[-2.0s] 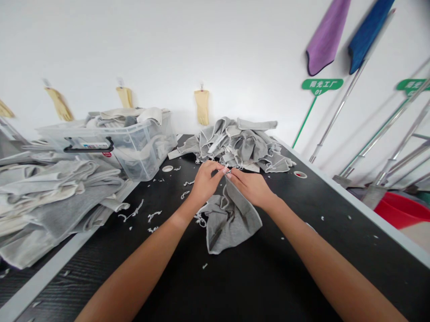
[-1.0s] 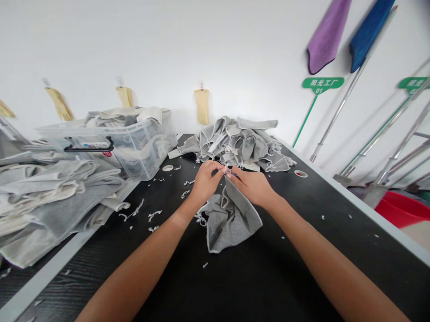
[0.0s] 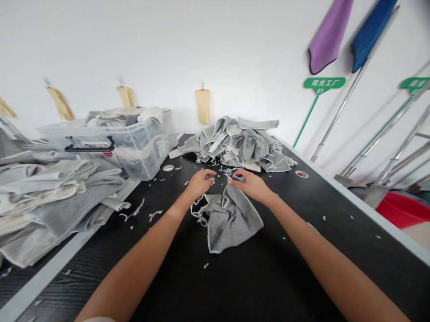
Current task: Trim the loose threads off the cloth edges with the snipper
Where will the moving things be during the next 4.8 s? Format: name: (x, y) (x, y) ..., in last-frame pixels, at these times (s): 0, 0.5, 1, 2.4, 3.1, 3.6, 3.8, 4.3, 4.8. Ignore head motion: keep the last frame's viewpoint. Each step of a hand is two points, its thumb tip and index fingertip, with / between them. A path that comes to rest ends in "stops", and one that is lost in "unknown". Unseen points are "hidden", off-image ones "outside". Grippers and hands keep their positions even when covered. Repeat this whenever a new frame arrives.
blue thread snipper: (237, 179) (238, 177) (239, 176) (241, 170) (243, 173) (242, 173) (242, 173) stops
left hand: (212, 180)/(216, 176) (232, 178)/(231, 179) (228, 172)/(229, 174) (224, 168)/(225, 168) (225, 167)/(225, 168) (226, 167)/(226, 168) (227, 168)/(227, 169) stops
right hand: (230, 181)/(234, 179) (230, 181)/(234, 186) (231, 180)/(242, 183) (236, 170)/(237, 179) (234, 173)/(236, 178) stops

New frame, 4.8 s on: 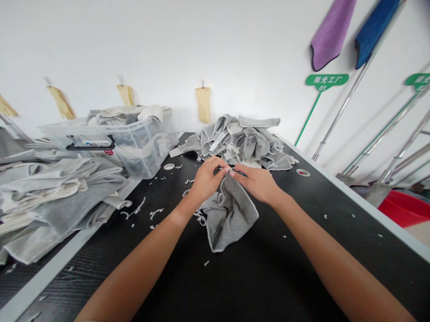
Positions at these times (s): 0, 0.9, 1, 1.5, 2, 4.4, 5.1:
grey cloth with white edging: (228, 214) (227, 214) (227, 214) (227, 215) (227, 214) (260, 206) (250, 205)
blue thread snipper: (239, 172) (236, 171) (236, 171) (239, 177) (240, 176) (311, 159) (285, 168)
left hand: (229, 168)/(230, 170) (228, 167)/(228, 169) (226, 166)/(226, 167) (211, 179)/(215, 181) (228, 185)/(225, 187) (190, 189)/(193, 188) (193, 176)/(190, 177)
right hand: (233, 173)/(236, 177) (233, 173)/(236, 180) (233, 173)/(236, 179) (233, 179)/(236, 183) (231, 179)/(238, 182) (302, 162)/(321, 165) (280, 162)/(282, 169)

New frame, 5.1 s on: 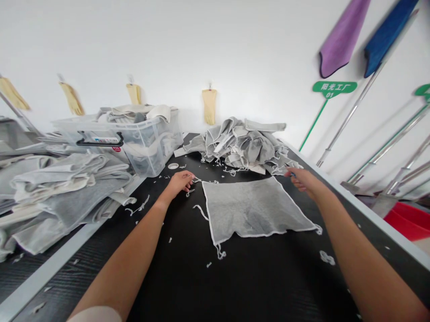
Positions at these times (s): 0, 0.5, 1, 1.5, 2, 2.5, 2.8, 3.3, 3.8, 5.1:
blue thread snipper: (291, 174) (215, 178) (208, 181) (207, 182) (204, 180) stops
right hand: (285, 167)/(287, 174) (217, 177)/(220, 186) (205, 180)/(208, 180) (204, 182)/(208, 182) (200, 182)/(205, 181) stops

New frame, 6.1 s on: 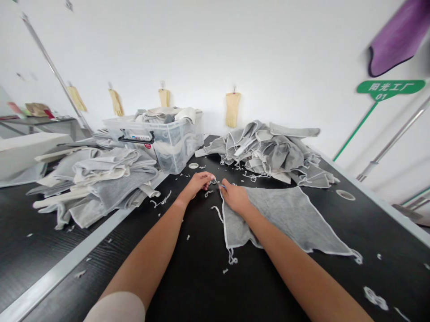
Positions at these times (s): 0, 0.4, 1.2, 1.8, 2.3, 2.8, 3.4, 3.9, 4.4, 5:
blue thread snipper: (222, 186) (224, 184) (230, 181) (229, 182) (228, 184) (225, 187) stops
left hand: (215, 177)/(214, 180) (212, 173)/(212, 176) (220, 186)/(220, 185) (221, 186)/(221, 184) (218, 183)/(218, 184) stops
right hand: (221, 187)/(223, 186) (222, 185)/(225, 185) (228, 181)/(230, 182) (227, 182)/(230, 184) (225, 184)/(229, 185) (223, 188)/(227, 187) stops

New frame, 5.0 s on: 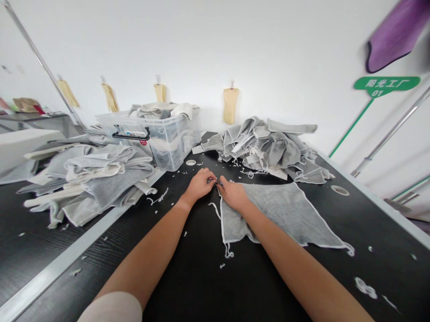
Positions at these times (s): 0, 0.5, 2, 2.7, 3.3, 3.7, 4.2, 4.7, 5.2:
grey cloth with white edging: (277, 214) (277, 214) (269, 217) (270, 226) (273, 233) (274, 235) (275, 234) (277, 236) (272, 235)
blue thread snipper: (220, 183) (220, 183) (268, 236) (254, 257) (251, 268) (249, 268) (246, 265) (247, 265) (244, 266)
left hand: (214, 181)/(216, 181) (212, 177)/(214, 178) (224, 249)/(217, 239) (221, 254)/(223, 245) (220, 248)/(221, 246) (220, 243)/(220, 242) (221, 247)/(219, 243) (222, 247)/(218, 240) (204, 241)/(215, 236)
right hand: (218, 185)/(221, 183) (219, 185)/(222, 183) (257, 230)/(260, 237) (247, 256)/(251, 255) (243, 266)/(248, 263) (241, 267)/(246, 264) (241, 269)/(244, 264) (241, 267)/(244, 264) (236, 269)/(240, 264)

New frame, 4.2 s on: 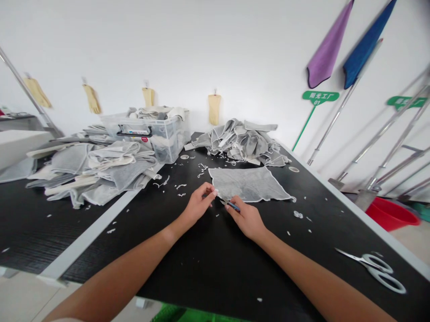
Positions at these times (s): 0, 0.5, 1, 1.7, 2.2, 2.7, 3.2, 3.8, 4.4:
blue thread snipper: (232, 206) (233, 205) (231, 204) (225, 208) stops
left hand: (217, 193)/(215, 194) (218, 192)/(215, 192) (207, 194)/(213, 192) (200, 206)/(200, 209) (203, 203)/(203, 205) (203, 200)/(203, 202) (209, 199)/(206, 202) (209, 197)/(204, 199) (209, 204)/(207, 204)
right hand: (229, 206)/(231, 207) (229, 205)/(231, 207) (226, 204)/(229, 206) (221, 209)/(224, 209) (219, 211)/(223, 211) (221, 208)/(224, 208) stops

